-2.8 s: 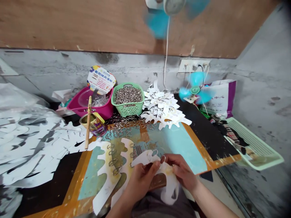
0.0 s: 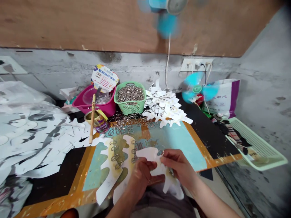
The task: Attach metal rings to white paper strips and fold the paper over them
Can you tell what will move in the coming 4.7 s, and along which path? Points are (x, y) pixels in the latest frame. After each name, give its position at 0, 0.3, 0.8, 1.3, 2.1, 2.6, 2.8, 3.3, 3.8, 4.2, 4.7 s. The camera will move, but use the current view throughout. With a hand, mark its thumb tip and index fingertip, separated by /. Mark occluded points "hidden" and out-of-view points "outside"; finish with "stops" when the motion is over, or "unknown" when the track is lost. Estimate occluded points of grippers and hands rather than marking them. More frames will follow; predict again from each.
white notched paper strip with metal rings: (163, 168) (161, 170) (156, 165) (154, 164) (154, 165) (156, 165) (152, 164) (154, 173) (154, 165) stops
left hand: (150, 163)/(152, 164) (158, 165)/(155, 166) (159, 158)/(156, 161) (157, 158)/(155, 165) (157, 162)/(157, 164) (156, 159)/(156, 163) (154, 156)/(152, 163) (153, 160)/(151, 168) (152, 157)/(151, 162) (150, 159)/(150, 165) (154, 160)/(150, 156)
right hand: (160, 159)/(164, 166) (167, 153)/(161, 159) (166, 153)/(160, 152) (160, 155)/(160, 158) (156, 155)/(158, 141) (159, 156)/(159, 139) (166, 153)/(155, 143) (158, 162)/(158, 163) (160, 156)/(156, 160) (161, 152)/(161, 162) (161, 160)/(162, 165)

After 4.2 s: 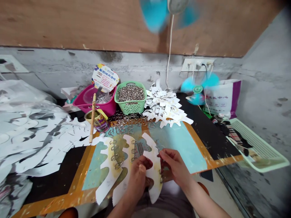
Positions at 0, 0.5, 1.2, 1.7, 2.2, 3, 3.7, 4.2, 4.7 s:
white notched paper strip with metal rings: (156, 166) (154, 164) (156, 162) (163, 165) (169, 163) (170, 167) stops
left hand: (150, 159)/(150, 165) (154, 160)/(150, 156) (155, 161)/(151, 157) (163, 192)/(154, 165) (163, 161)/(167, 155) (167, 161)/(167, 164) (164, 163)/(170, 164) (165, 164)/(170, 161) (168, 161)/(168, 161)
right hand: (160, 152)/(161, 162) (161, 160)/(162, 165) (160, 160)/(159, 159) (167, 159)/(168, 164) (169, 157)/(169, 160) (174, 162)/(170, 162) (183, 167)/(173, 160) (177, 167)/(171, 155) (178, 167)/(173, 156)

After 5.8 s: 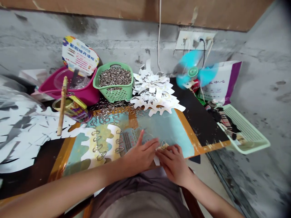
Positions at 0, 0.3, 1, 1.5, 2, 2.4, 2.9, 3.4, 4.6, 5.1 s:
white notched paper strip with metal rings: (157, 156) (156, 157) (155, 156) (156, 156) (155, 157) (155, 157) (155, 158) (156, 157) (146, 154) (141, 149)
left hand: (154, 157)/(155, 154) (150, 151)/(157, 151) (149, 149)/(156, 147) (151, 152)/(156, 154) (148, 153)/(152, 154) (149, 153)/(153, 153) (150, 160)/(152, 160) (151, 170)/(155, 159) (109, 148)/(125, 142) (144, 149)/(135, 162)
right hand: (163, 163)/(153, 152) (163, 163)/(154, 153) (163, 163)/(155, 154) (164, 161)/(155, 149) (160, 157)/(151, 150) (161, 156)/(153, 146) (158, 160)/(155, 157) (158, 151)/(157, 147) (154, 152)/(153, 155) (157, 150)/(152, 141)

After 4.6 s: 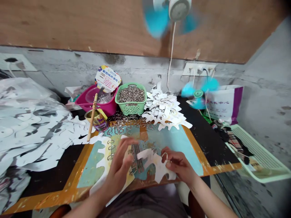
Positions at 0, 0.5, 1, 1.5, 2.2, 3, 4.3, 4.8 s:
white notched paper strip with metal rings: (160, 165) (154, 160) (157, 166) (158, 163) (159, 167) (158, 169) (160, 169) (158, 164)
left hand: (133, 154)/(142, 152) (157, 160)/(148, 173) (158, 163)/(149, 175) (161, 168)/(151, 177) (158, 162)/(152, 173) (158, 165)/(151, 173) (163, 172)/(156, 180) (155, 161)/(151, 163)
right hand: (167, 164)/(165, 167) (170, 162)/(164, 153) (163, 163)/(161, 165) (160, 160)/(162, 150) (163, 161)/(161, 151) (168, 160)/(163, 152) (167, 166)/(165, 151) (166, 170)/(165, 150)

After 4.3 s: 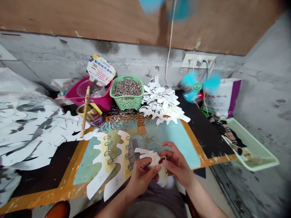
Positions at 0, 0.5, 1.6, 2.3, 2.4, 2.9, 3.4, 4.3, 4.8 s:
left hand: (162, 166)/(154, 174) (153, 156)/(150, 158) (157, 161)/(151, 165) (158, 162)/(150, 169) (155, 158)/(150, 168) (143, 165)/(139, 151) (154, 166)/(159, 160) (152, 164)/(160, 157) (157, 158)/(161, 155)
right hand: (165, 161)/(163, 146) (165, 165)/(164, 145) (161, 158)/(162, 161) (157, 158)/(159, 148) (159, 156)/(158, 143) (169, 159)/(156, 149) (169, 163)/(162, 152) (165, 163)/(160, 153) (163, 163)/(160, 162)

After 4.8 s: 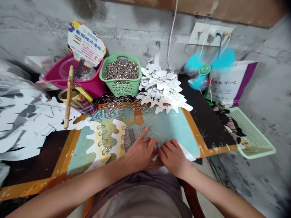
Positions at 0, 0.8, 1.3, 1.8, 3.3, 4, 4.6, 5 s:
white notched paper strip with metal rings: (157, 154) (162, 156) (161, 150) (155, 147) (151, 146) (155, 148) (159, 151) (163, 151)
left hand: (154, 149)/(160, 146) (161, 176)/(162, 177) (165, 155)/(163, 155) (156, 147)/(153, 148) (150, 146)/(147, 148) (164, 205)/(171, 187) (161, 147)/(163, 141) (161, 146)/(164, 150)
right hand: (161, 153)/(157, 152) (179, 149)/(179, 141) (171, 160)/(173, 144) (168, 144)/(168, 141) (159, 145)/(157, 146) (165, 143)/(164, 148) (166, 146)/(166, 151) (172, 151)/(166, 147)

